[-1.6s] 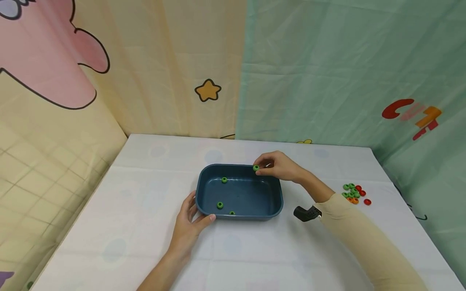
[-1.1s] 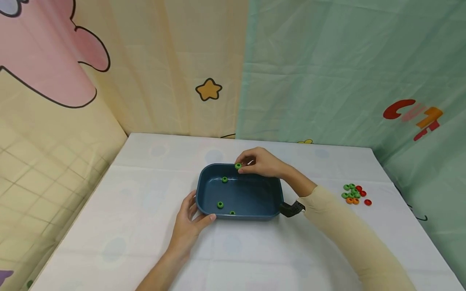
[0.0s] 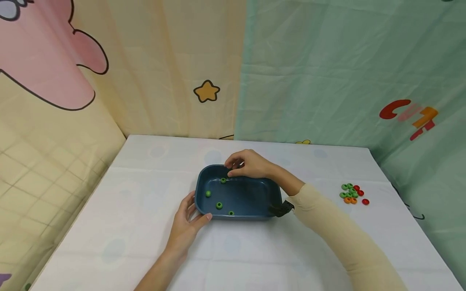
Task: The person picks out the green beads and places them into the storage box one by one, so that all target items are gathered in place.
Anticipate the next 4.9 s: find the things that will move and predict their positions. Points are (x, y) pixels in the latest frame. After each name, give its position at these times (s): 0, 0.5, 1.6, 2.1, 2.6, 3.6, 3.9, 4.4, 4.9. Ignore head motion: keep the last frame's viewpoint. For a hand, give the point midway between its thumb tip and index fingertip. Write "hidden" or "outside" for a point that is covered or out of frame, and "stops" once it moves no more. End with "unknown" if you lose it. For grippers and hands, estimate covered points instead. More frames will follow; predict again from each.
green bead: (355, 195) (355, 195) (355, 195) (355, 195) (355, 195) (355, 195) (357, 193) (351, 183) (331, 180)
right hand: (225, 172) (244, 171) (289, 168) (318, 170) (349, 177) (355, 195) (356, 193) (349, 183) (329, 181)

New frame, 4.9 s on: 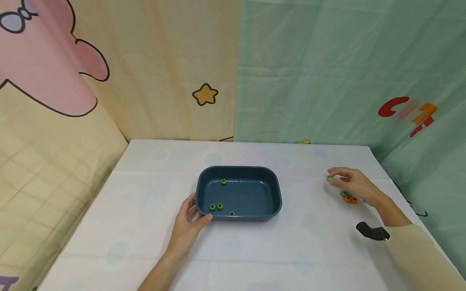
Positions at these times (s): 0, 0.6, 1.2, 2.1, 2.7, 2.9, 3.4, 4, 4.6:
green bead: (330, 179) (306, 175) (283, 170) (252, 167) (233, 169) (227, 169) (222, 214) stops
right hand: (329, 180) (304, 176) (281, 172) (250, 169) (231, 171) (225, 172) (227, 171) (251, 170) (273, 170)

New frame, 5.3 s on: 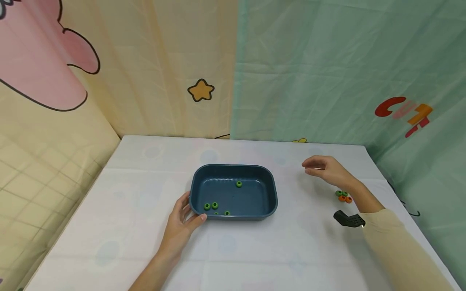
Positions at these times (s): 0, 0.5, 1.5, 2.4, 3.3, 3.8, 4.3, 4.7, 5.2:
green bead: (346, 183) (346, 183) (346, 184) (348, 177) (313, 167) (294, 165) (266, 162) (243, 162) (225, 165)
right hand: (303, 168) (328, 171) (346, 183) (345, 179) (311, 169) (291, 168) (264, 165) (241, 166) (222, 168)

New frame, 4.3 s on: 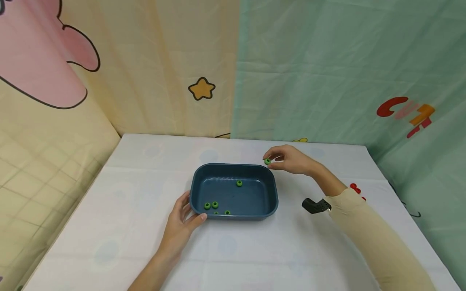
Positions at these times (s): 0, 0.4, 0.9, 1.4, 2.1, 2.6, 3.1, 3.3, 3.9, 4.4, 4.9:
green bead: (267, 162) (244, 162) (226, 164) (217, 173) (217, 185) stops
right hand: (265, 165) (241, 165) (223, 167) (215, 168) (229, 168) (246, 168) (257, 169) (261, 168) (274, 168) (292, 169) (315, 169)

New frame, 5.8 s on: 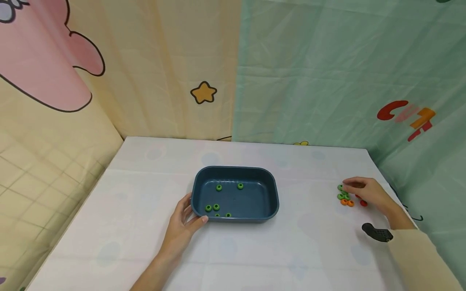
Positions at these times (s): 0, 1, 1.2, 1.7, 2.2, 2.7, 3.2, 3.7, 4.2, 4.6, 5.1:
green bead: (340, 188) (341, 185) (341, 181) (326, 172) (307, 170) (289, 169) (272, 167) (250, 169) (233, 171) (230, 174) (228, 185)
right hand: (343, 185) (341, 186) (340, 182) (324, 173) (305, 171) (287, 171) (269, 170) (248, 172) (231, 173) (229, 172) (235, 172)

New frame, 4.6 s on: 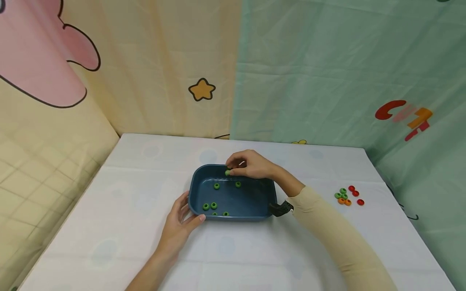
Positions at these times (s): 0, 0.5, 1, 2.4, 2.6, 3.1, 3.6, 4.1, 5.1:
green bead: (228, 172) (226, 183) stops
green bead: (343, 191) (343, 191) (343, 191) (343, 191) (343, 191) (343, 191) (343, 191) (344, 190) (329, 174)
right hand: (227, 170) (233, 170) (248, 170) (312, 170) (325, 173) (346, 183) (344, 191) (343, 190) (327, 174)

